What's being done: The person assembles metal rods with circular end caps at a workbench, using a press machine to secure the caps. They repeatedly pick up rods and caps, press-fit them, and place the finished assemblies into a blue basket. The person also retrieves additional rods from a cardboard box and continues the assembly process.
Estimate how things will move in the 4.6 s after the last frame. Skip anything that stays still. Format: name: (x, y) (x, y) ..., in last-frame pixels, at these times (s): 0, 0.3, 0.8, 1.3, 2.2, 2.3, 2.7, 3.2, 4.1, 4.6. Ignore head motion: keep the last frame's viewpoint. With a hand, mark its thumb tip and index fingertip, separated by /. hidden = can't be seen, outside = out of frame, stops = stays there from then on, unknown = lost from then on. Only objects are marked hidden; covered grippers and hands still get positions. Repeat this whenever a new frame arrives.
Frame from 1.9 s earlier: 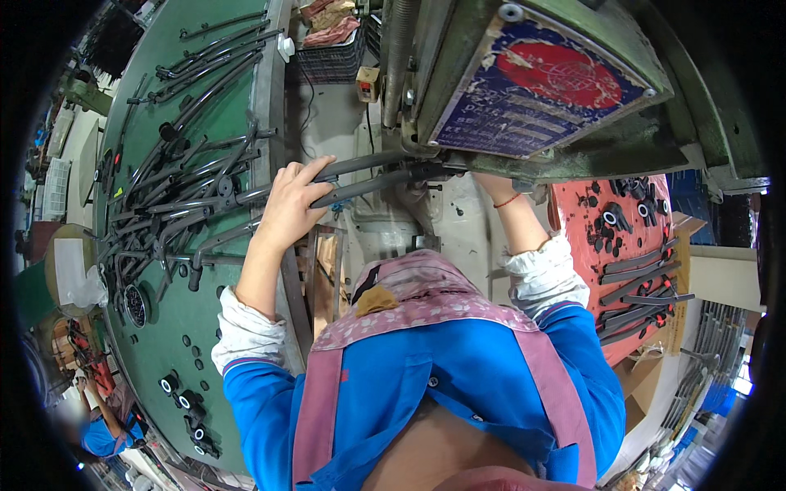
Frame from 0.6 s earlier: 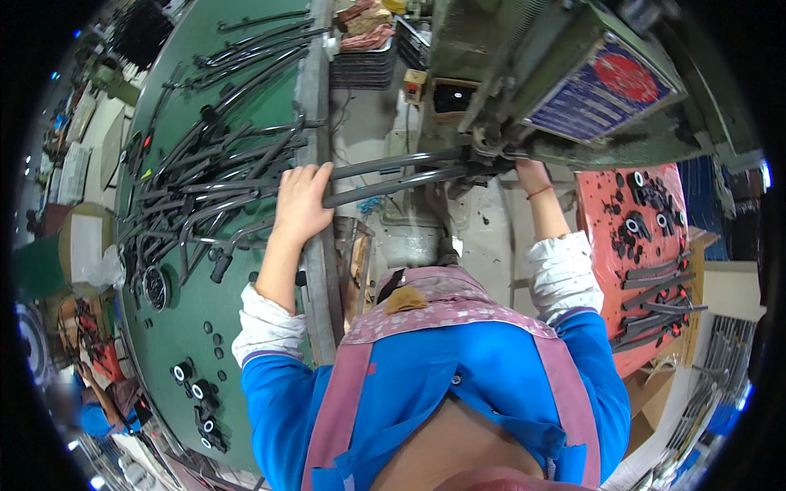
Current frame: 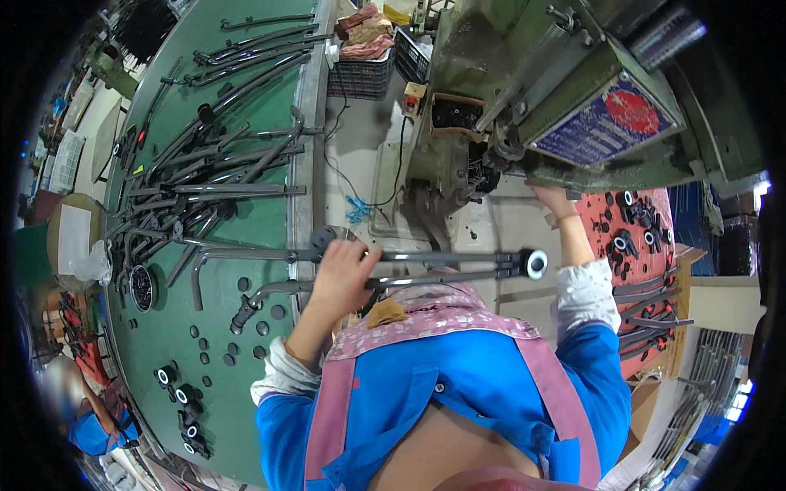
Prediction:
bent tube frame with white-ringed joint: (375, 266) (401, 276) (398, 272) (398, 270) (395, 279) (395, 280) (434, 277) (509, 282) (506, 286) (534, 294)
flat curved dark bar: (643, 286) (643, 286) (643, 286) (643, 286) (643, 286) (643, 286) (643, 286) (643, 286) (651, 281) (655, 255)
left hand: (366, 282)/(378, 251) (390, 279)/(403, 259) (397, 279)/(406, 256) (390, 279)/(399, 253) (379, 280)/(395, 263) (381, 280)/(396, 264) (406, 275)/(424, 258) (443, 280)/(438, 253) (458, 290)/(463, 267) (503, 311)/(510, 273)
right hand: (526, 174)/(525, 168) (464, 123)/(467, 115) (454, 116)/(456, 113) (490, 136)/(490, 130) (479, 184)/(481, 178) (474, 195)/(479, 189) (449, 299)/(453, 271) (550, 297)/(555, 272) (616, 282)/(620, 274) (618, 240)/(619, 221)

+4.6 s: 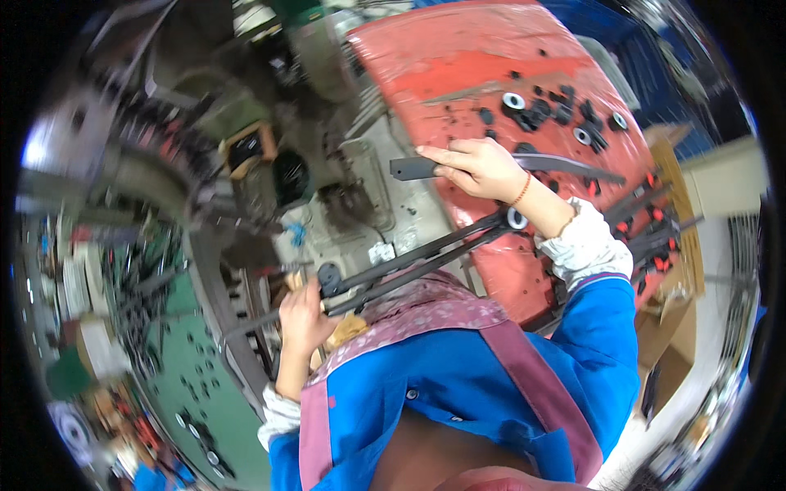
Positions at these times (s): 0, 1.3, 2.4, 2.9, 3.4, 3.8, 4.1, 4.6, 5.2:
bent tube frame with white-ringed joint: (375, 281) (261, 318) (255, 241) (272, 236) (258, 243) (258, 238) (258, 234) (279, 292) (355, 284)
flat curved dark bar: (516, 163) (297, 278) (309, 173) (319, 184) (346, 196) (354, 194) (365, 191) (390, 246) (451, 225)
round black cap: hidden hidden hidden hidden hidden hidden hidden (445, 133) (488, 132)
left hand: (340, 311)/(314, 275) (245, 320)/(237, 295) (223, 219)/(230, 222) (240, 212)/(245, 220) (244, 276)/(220, 221) (230, 260)/(221, 219) (231, 260)/(222, 219) (254, 322)/(240, 271) (318, 296)/(307, 299)
right hand: (439, 174)/(419, 151) (265, 299)/(261, 286) (256, 209)/(248, 199) (265, 213)/(259, 198) (318, 225)/(276, 199) (307, 226)/(267, 204) (305, 226)/(264, 205) (326, 278)/(280, 260) (475, 153)/(477, 153)

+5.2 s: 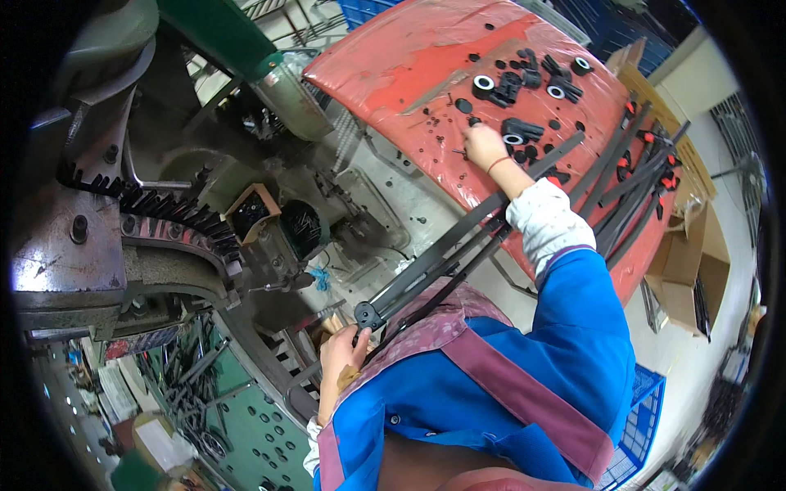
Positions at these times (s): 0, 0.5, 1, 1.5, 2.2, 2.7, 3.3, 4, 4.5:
bent tube frame with white-ringed joint: (399, 307) (399, 313) (386, 321) (382, 322) (381, 319) (398, 309) (494, 383) (646, 426) (650, 436)
flat curved dark bar: (473, 221) (453, 237) (429, 250) (420, 253) (424, 253) (482, 216) (609, 369) (663, 448) (650, 459)
round black cap: (474, 122) (464, 127) (327, 337) (315, 340) (325, 335) (354, 335) (482, 442) (662, 438) (670, 445)
left hand: (369, 331)/(358, 337) (375, 332)/(366, 342) (375, 321)/(365, 324) (377, 318)/(367, 321) (375, 311)/(371, 324) (348, 311)/(346, 331) (406, 358)/(410, 339) (626, 405)/(646, 393) (649, 423)/(654, 422)
right hand: (466, 145)/(468, 144) (464, 125)/(467, 122) (379, 298)/(374, 289) (373, 298)/(370, 288) (382, 301)/(374, 281) (453, 286)/(407, 263) (530, 369)/(524, 351) (630, 425)/(633, 425) (642, 433)/(643, 426)

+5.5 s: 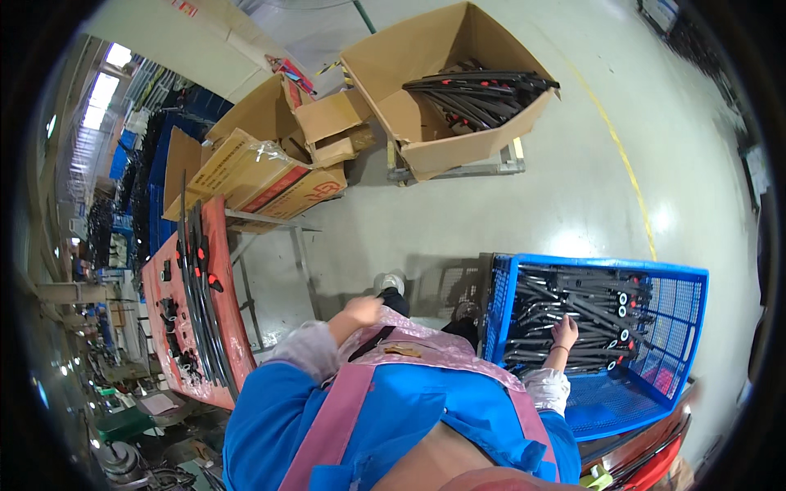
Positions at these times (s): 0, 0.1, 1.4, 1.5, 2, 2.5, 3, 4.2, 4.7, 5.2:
bent tube frame with white-ringed joint: (567, 324) (574, 307) hidden hidden hidden hidden hidden hidden hidden hidden
large bundle of bent black rods: hidden hidden (263, 182) (263, 182) (263, 182) (263, 182) (263, 182) (274, 176) (301, 155) (296, 151)
left hand: (385, 316)/(380, 307) (354, 317)/(348, 312) (262, 145)/(261, 145) (260, 142)/(259, 144) (242, 154)/(243, 154) (253, 170)/(254, 170) (264, 134)/(265, 143) (278, 178)/(275, 180) (275, 177)/(269, 174) (292, 167)/(292, 168)
right hand: (566, 313)/(565, 313) (557, 277)/(559, 276) (404, 144)/(413, 141) (400, 140)/(410, 137) (322, 143)/(344, 134) (322, 168)/(350, 160) (280, 132)/(286, 134) (295, 158)/(304, 160) (300, 156)/(301, 156) (293, 151)/(295, 156)

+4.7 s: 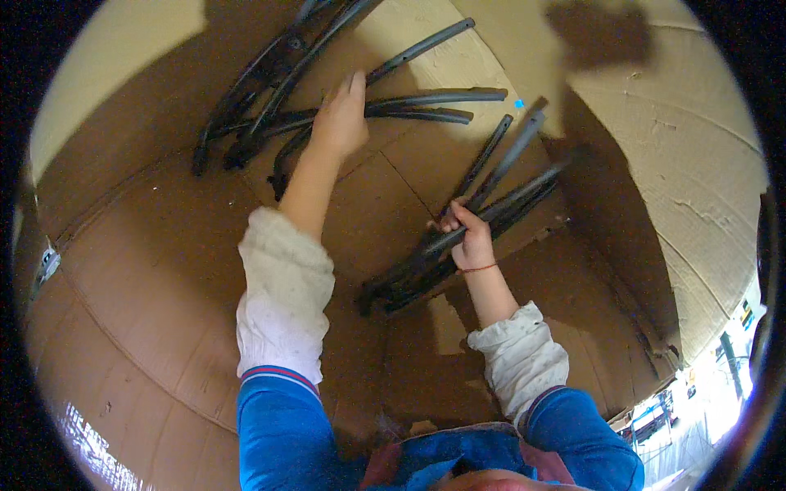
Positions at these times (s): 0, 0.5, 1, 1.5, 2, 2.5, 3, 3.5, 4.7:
large bundle of bent black rods: (457, 233) (466, 216) (469, 205) (464, 209) (473, 207) (470, 209) (470, 207) (466, 205) (487, 232)
left hand: (358, 111)/(357, 78) (412, 208)/(411, 191) (417, 209)/(420, 185) (403, 158)/(394, 157) (364, 151)/(345, 140) (336, 102)/(320, 89) (360, 93)/(352, 68) (316, 69)/(295, 56) (365, 172)/(356, 148)
right hand: (456, 202)/(455, 205) (467, 199)/(453, 189) (446, 209)/(448, 193) (462, 207)/(455, 185) (472, 204)/(463, 184) (471, 207)/(459, 188) (466, 210)/(454, 190) (466, 215)/(452, 194) (474, 236)/(464, 204)

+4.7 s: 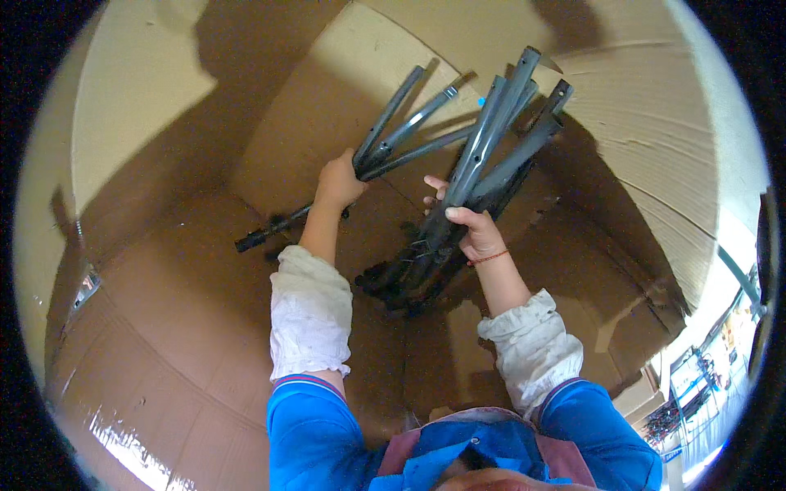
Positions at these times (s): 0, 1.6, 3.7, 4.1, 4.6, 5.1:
large bundle of bent black rods: (461, 209) outside outside outside outside outside
small bunch of bent black rods: (488, 204) (488, 204) (528, 409) outside outside outside
left hand: (364, 184)/(353, 165) outside/(551, 486) (483, 375)/(488, 369) unknown
right hand: (450, 214)/(439, 191) (571, 480)/(524, 486) outside outside outside outside

